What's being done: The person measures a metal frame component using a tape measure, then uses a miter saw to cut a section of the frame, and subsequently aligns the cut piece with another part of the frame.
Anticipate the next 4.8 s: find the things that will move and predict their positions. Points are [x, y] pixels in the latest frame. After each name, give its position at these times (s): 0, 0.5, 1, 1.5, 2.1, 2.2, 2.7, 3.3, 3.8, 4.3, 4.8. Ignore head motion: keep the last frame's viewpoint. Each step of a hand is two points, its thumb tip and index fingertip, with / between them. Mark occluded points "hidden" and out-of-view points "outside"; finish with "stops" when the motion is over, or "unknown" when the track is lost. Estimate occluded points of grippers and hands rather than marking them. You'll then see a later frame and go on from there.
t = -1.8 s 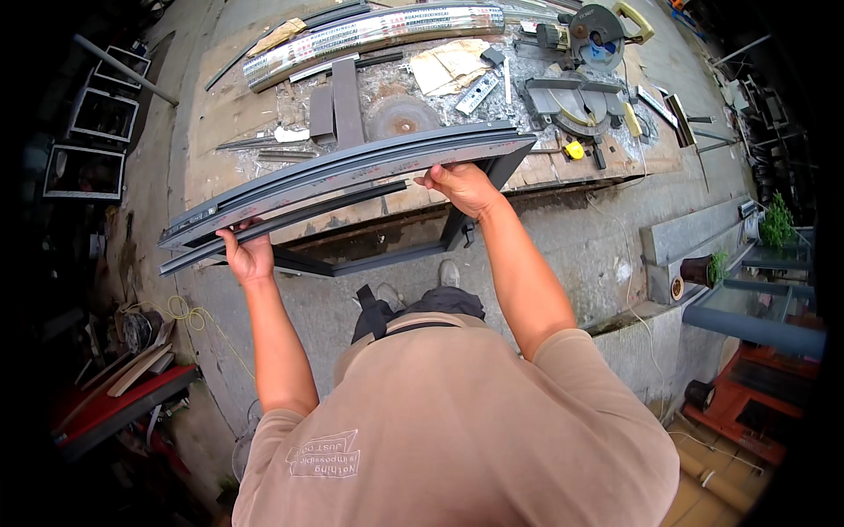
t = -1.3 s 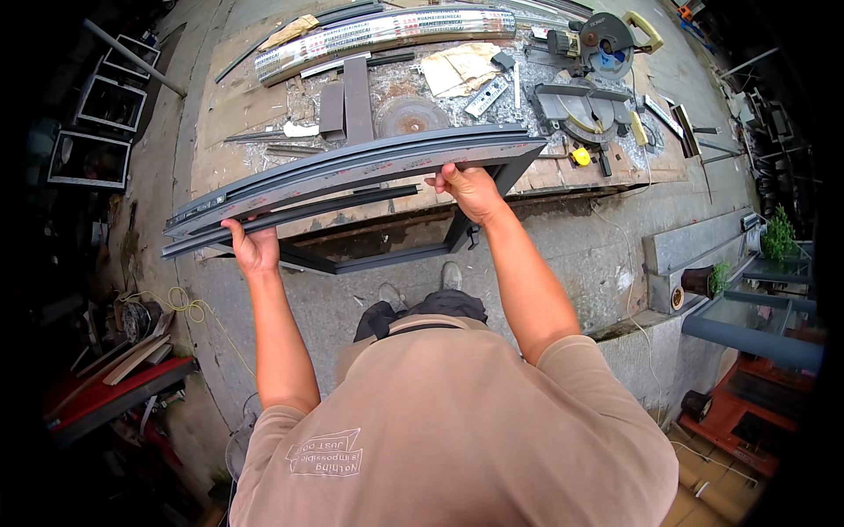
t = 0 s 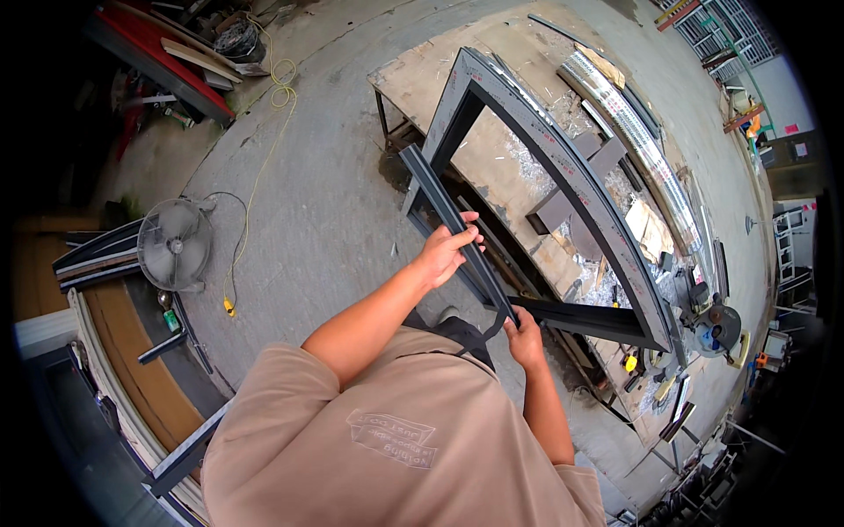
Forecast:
dark grey metal trim strip: [463, 236] [446, 296] [441, 260] [434, 245] [435, 246] [435, 247] [437, 245] [437, 245] [439, 247] [439, 247] [460, 273]
left hand: [474, 231]/[476, 217] [453, 290]/[447, 293] [417, 317]/[419, 318] [417, 324]/[420, 324] [421, 315]/[425, 316] [421, 314]/[426, 315] [421, 313]/[426, 314] [420, 312]/[425, 312] [419, 307]/[424, 308] stops
right hand: [506, 320]/[510, 309] [484, 350]/[491, 338] [471, 311]/[477, 307] [461, 275]/[467, 269] [461, 275]/[467, 269] [461, 276]/[467, 269] [462, 274]/[468, 269] [460, 273]/[468, 267] [460, 272]/[469, 266] [459, 272]/[467, 267] [464, 305]/[470, 301]

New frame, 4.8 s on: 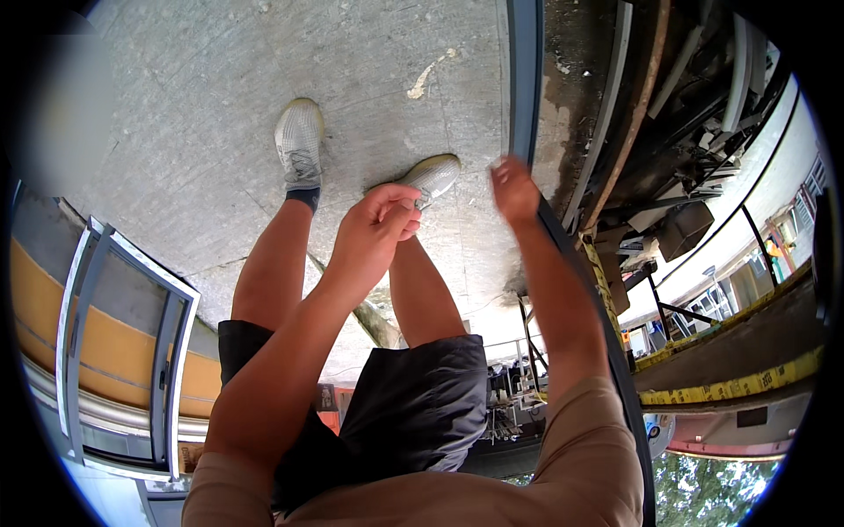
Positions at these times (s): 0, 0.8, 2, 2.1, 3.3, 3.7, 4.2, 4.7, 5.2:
left hand: [408, 203]/[418, 200] [322, 255]/[317, 234] [272, 276]/[257, 232] [267, 273]/[255, 229] [258, 268]/[249, 223] [255, 266]/[247, 221] [257, 265]/[248, 218] stops
right hand: [483, 175]/[496, 169] [412, 298]/[413, 294] [440, 289]/[422, 271] [434, 281]/[415, 263] [428, 272]/[406, 252] [406, 261]/[384, 245] [399, 300]/[382, 274] [395, 243]/[377, 229] [389, 313]/[379, 281]

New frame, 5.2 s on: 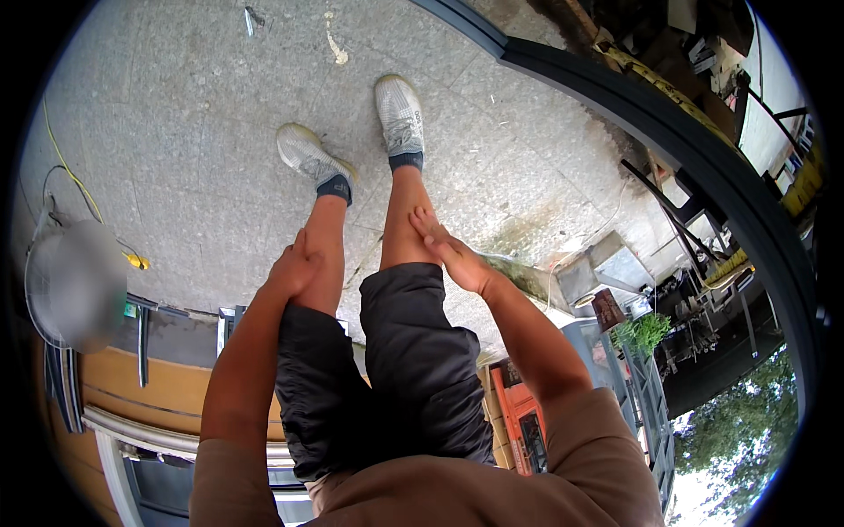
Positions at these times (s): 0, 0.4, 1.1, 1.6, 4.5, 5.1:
left hand: [319, 257]/[300, 229] [317, 255]/[298, 230] [319, 255]/[299, 230] [321, 260]/[302, 234] [248, 298]/[248, 271] [225, 218]/[227, 199]
right hand: [430, 241]/[415, 217] [438, 181]/[433, 181] [428, 177]/[412, 178] [438, 238]/[426, 225] [563, 379]/[562, 345] [584, 414]/[592, 395]

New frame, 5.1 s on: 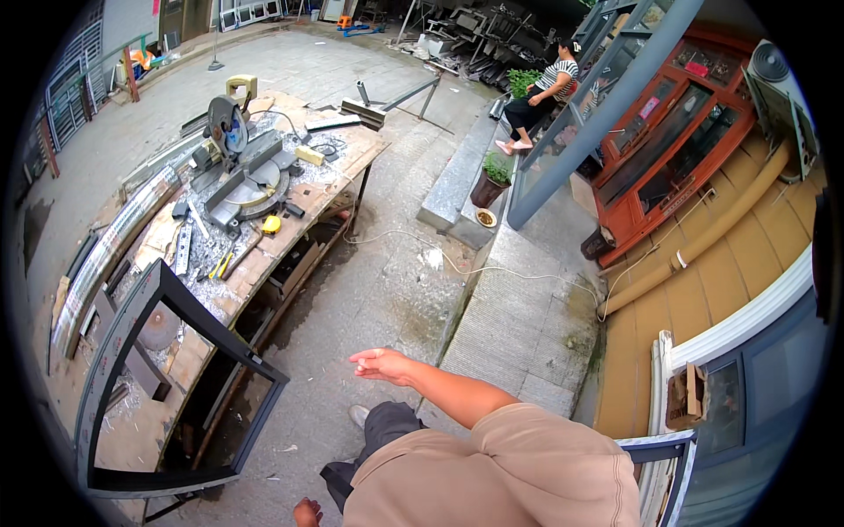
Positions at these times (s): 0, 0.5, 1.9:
left hand: [304, 498]/[310, 498] [303, 469]/[299, 464] [125, 358]/[109, 326]
right hand: [357, 364]/[348, 362] [372, 337]/[367, 344] [403, 385]/[401, 381]

